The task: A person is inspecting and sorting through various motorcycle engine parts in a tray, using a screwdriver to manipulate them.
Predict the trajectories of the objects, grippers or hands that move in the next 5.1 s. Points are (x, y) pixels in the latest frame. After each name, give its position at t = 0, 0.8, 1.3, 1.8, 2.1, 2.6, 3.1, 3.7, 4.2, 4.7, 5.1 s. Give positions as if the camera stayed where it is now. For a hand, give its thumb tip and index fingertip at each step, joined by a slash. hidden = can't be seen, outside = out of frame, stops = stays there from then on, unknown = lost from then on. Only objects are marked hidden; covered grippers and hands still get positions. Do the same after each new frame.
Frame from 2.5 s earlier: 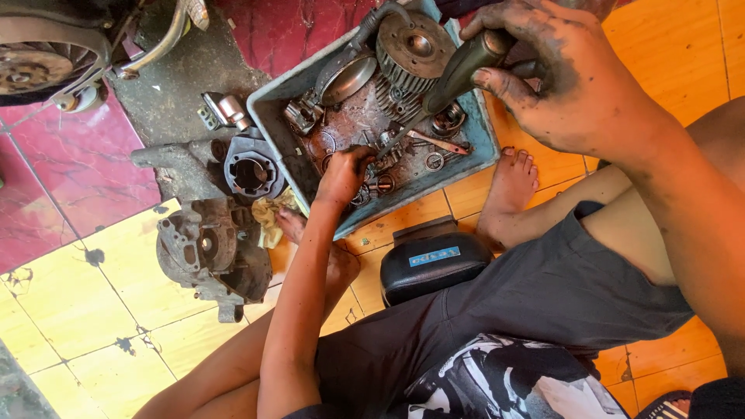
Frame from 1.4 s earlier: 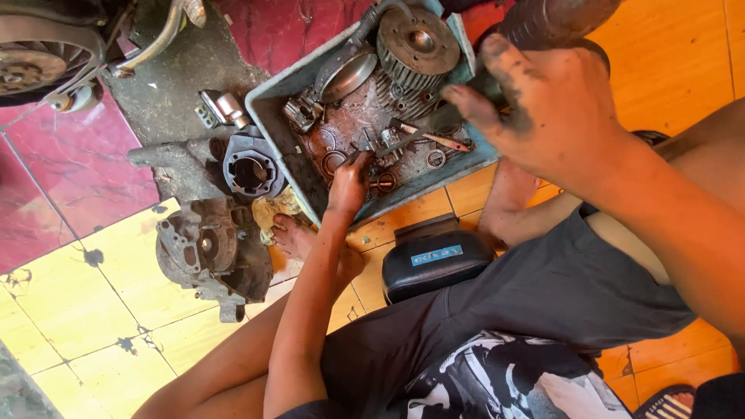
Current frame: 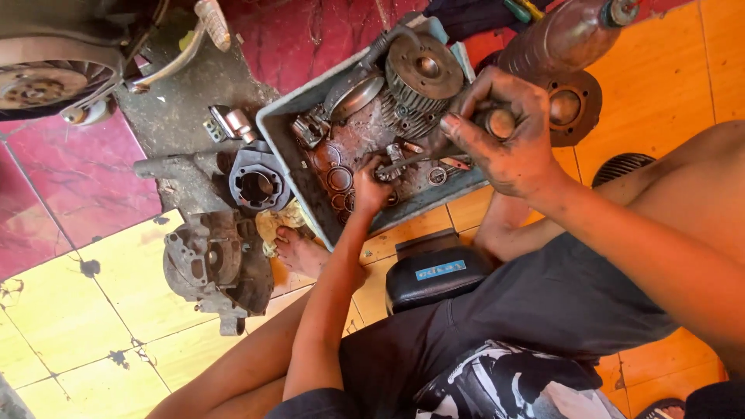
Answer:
long screwdriver with dark green handle: (445, 142) (457, 154) (437, 171) (430, 163) (430, 167) (429, 168) (452, 153) (492, 131) (494, 135) (498, 139) (493, 141)
small metal engine part: (385, 171) (392, 175) (388, 174) (389, 175) (393, 175) (390, 176) (390, 175) (374, 179) stops
left hand: (399, 178)/(390, 163) (405, 185)/(394, 159) (399, 181)/(394, 162) (402, 187)/(394, 164) (404, 188)/(394, 159) (401, 185)/(384, 160) (398, 187)/(389, 166) (383, 184)/(371, 160) (368, 177)/(378, 167) stops
right hand: (448, 115)/(467, 120) (533, 126)/(518, 130) (489, 167)/(477, 174) (479, 148)/(489, 139) (501, 150)/(482, 139) (457, 179)/(454, 147) (521, 117)/(484, 118) (610, 80)/(566, 87) (613, 88)/(567, 94) (620, 90)/(573, 97) (611, 90)/(565, 98)

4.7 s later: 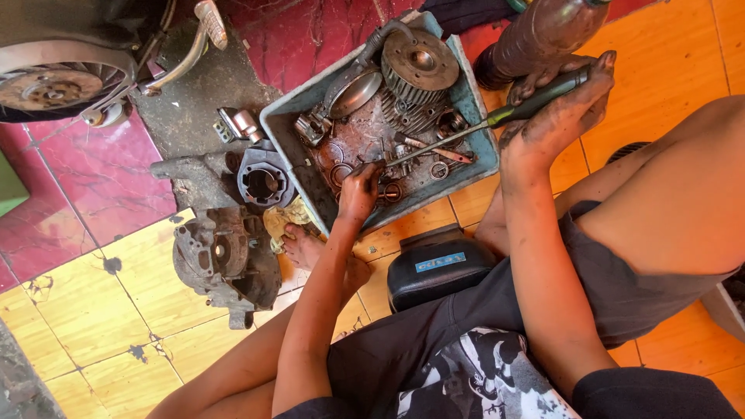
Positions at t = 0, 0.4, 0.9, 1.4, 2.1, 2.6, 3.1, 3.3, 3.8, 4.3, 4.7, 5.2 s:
long screwdriver with dark green handle: (489, 122) (483, 123) (465, 124) (457, 131) (439, 118) (420, 118) (410, 128) (407, 133) (425, 124) (421, 136) (427, 126) (393, 126)
right hand: (607, 64)/(562, 76) (597, 64)/(552, 76) (540, 75)/(527, 76) (539, 96)/(524, 92) (493, 63)/(497, 55) (475, 61)/(445, 61) (434, 84)/(441, 85) (434, 106)/(416, 84) (492, 74)/(477, 72) (463, 89)/(483, 97) (484, 90)/(483, 76) (427, 68)/(413, 70)

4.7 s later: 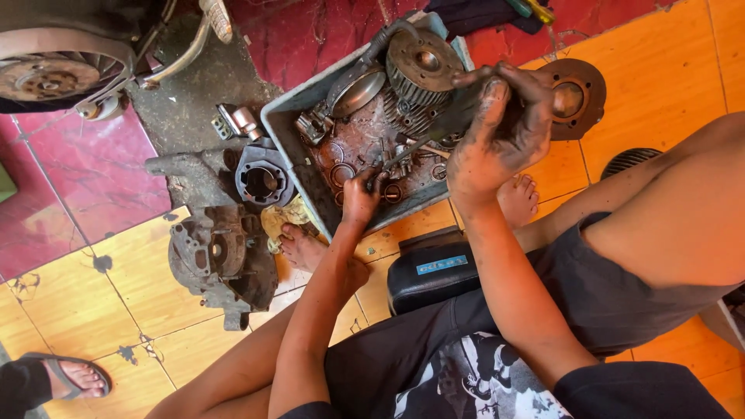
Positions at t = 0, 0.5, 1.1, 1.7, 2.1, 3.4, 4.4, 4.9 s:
long screwdriver with dark green handle: (440, 126) (406, 124) (407, 127) (416, 126) (408, 135) (445, 153) (461, 148) (426, 155)
right hand: (500, 90)/(499, 76) (445, 66)/(427, 68) (387, 83)/(405, 88) (440, 81)/(461, 74) (449, 107)/(412, 93) (494, 112)/(482, 123) (524, 96)/(501, 112) (456, 136)/(442, 103)

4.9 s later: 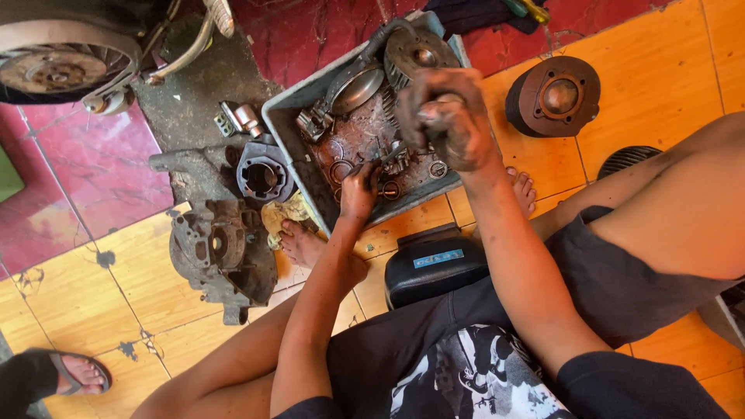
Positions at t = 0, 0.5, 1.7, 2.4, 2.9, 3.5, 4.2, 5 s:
long screwdriver with dark green handle: (413, 137) (408, 111) (401, 101) (396, 109) (386, 114) (415, 120) (549, 100) (449, 97)
small metal engine part: (374, 178) (374, 176) (377, 176) (377, 174) (378, 175) (375, 175) (387, 152) (392, 152)
left hand: (376, 170)/(380, 162) (378, 171)/(381, 165) (380, 173)/(383, 164) (379, 172)/(382, 161) (378, 172)/(380, 163) (384, 169)/(380, 160) (377, 168)/(375, 167) (408, 163)/(406, 126)
right hand: (442, 118)/(427, 85) (434, 64)/(440, 52) (381, 52)/(419, 45) (408, 65)/(383, 60) (385, 59)/(367, 87) (444, 72)/(432, 75) outside/(650, 41) (446, 33)/(466, 47)

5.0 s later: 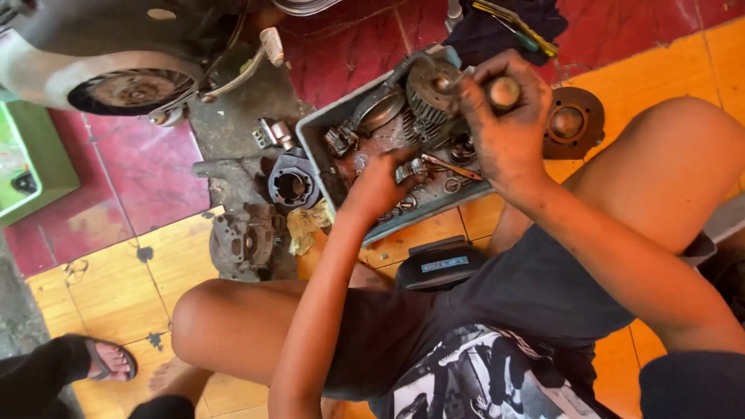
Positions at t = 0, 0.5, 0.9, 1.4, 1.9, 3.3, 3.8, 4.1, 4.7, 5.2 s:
long screwdriver with dark green handle: (458, 126) (435, 130) (432, 129) (436, 129) (432, 127) (412, 128) (407, 123) stops
left hand: (422, 179)/(421, 147) (407, 178)/(407, 178) (409, 170)/(409, 169) (408, 171)/(410, 169) (405, 170)/(402, 174) stops
right hand: (456, 76)/(472, 87) (427, 147)/(428, 110) (425, 136)/(434, 100) (428, 141)/(440, 99) (426, 139)/(449, 100) (411, 102)/(428, 73) (402, 95)/(402, 88) (414, 98)/(435, 82) (413, 89)/(403, 72) (393, 104)/(403, 61)

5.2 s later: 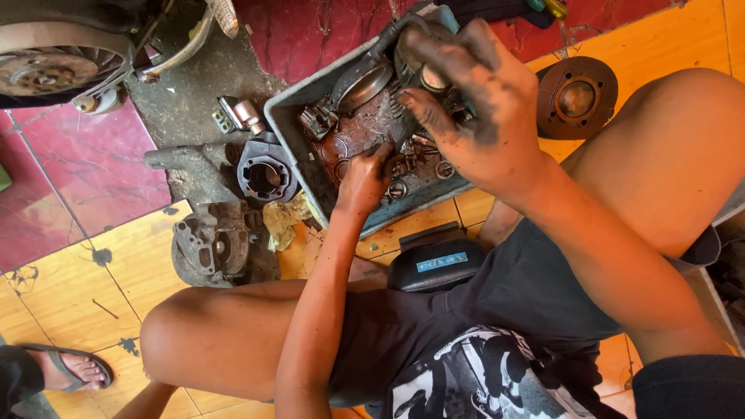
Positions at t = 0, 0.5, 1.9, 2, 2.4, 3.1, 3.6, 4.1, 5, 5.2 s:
long screwdriver with dark green handle: (413, 114) (408, 124) (399, 126) (390, 139) (395, 124) (378, 162) (401, 136) (392, 106) (388, 158) (395, 140)
left hand: (396, 157)/(395, 156) (398, 155)/(394, 155) (397, 165)/(389, 163) (386, 169)/(381, 171) (385, 168)/(382, 168) (388, 169)/(385, 166) (388, 171)/(385, 172) (390, 162)/(382, 165) (377, 174)/(383, 162) (385, 166)/(391, 146)
right hand: (399, 94)/(414, 37) (438, 94)/(399, 94) (418, 75)/(399, 68) (383, 108)/(369, 114) (370, 87)/(384, 85) (357, 134)/(369, 171) (370, 116)/(383, 131) (375, 112)/(403, 70) (389, 175)/(349, 145) (368, 148)/(439, 112)

